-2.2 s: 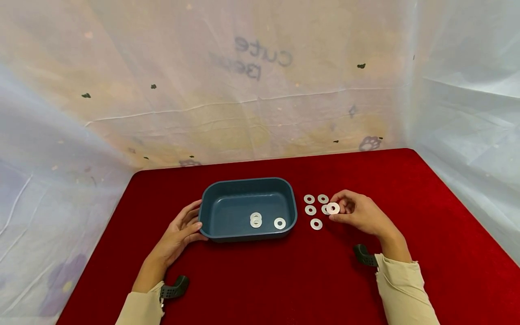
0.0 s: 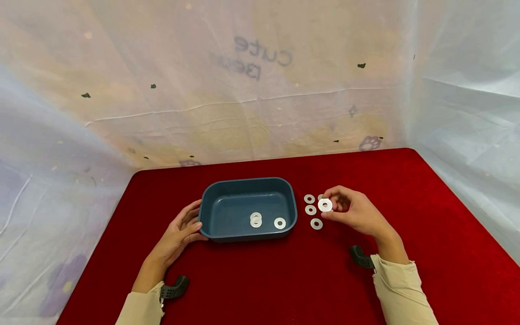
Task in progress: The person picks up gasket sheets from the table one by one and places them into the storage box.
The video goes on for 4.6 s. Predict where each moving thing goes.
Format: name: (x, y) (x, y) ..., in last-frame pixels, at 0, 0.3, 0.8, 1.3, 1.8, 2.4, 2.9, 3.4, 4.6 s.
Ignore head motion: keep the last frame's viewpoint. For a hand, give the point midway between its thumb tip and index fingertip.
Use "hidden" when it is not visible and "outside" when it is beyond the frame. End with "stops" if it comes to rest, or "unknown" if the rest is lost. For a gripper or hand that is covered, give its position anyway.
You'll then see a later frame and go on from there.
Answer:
silver ring gasket: (325, 205) (320, 207) (308, 209) (296, 202) (274, 220) stops
right hand: (321, 209) (316, 211) (304, 213) (291, 205) (291, 205) (315, 214) (314, 223) (315, 227) (317, 231)

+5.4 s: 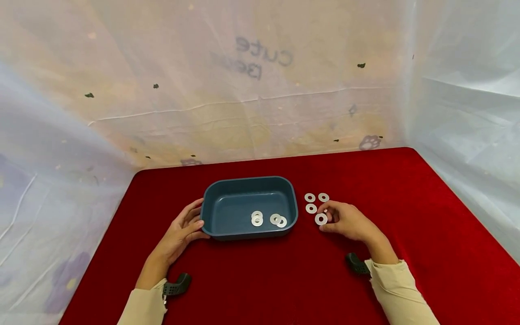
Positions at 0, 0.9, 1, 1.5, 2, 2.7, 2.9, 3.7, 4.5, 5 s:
silver ring gasket: (321, 218) (321, 210) (321, 210) (321, 210) (322, 208) (320, 205) (318, 205) (295, 203) (281, 209) (281, 209)
right hand: (318, 223) (317, 215) (317, 214) (317, 214) (317, 212) (315, 210) (314, 209) (290, 207) (297, 204) (322, 204)

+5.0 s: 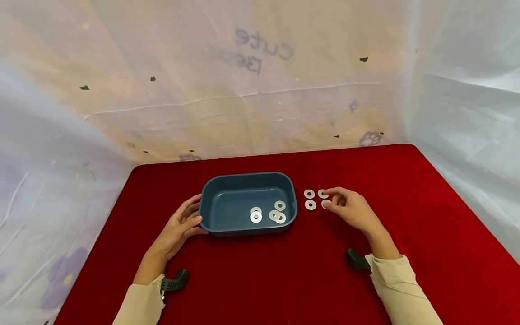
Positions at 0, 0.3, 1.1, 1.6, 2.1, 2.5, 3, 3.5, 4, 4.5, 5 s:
right hand: (321, 201) (323, 205) (326, 211) (327, 212) (327, 213) (328, 214) (327, 209) (326, 207) (326, 207) (327, 206) (329, 203)

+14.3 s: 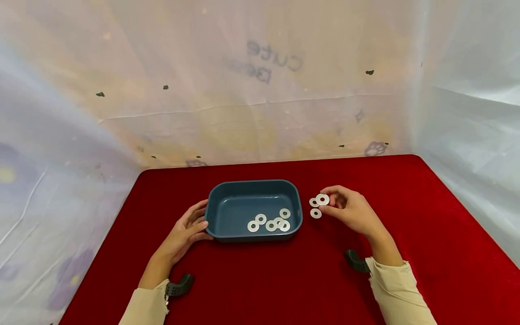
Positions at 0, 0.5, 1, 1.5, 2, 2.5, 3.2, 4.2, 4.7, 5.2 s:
silver ring gasket: (323, 200) (321, 199) (319, 199) (310, 202) (303, 207) (290, 211) (272, 216) stops
right hand: (318, 202) (317, 203) (315, 203) (306, 207) (298, 211) (294, 212) (306, 206) (315, 214) stops

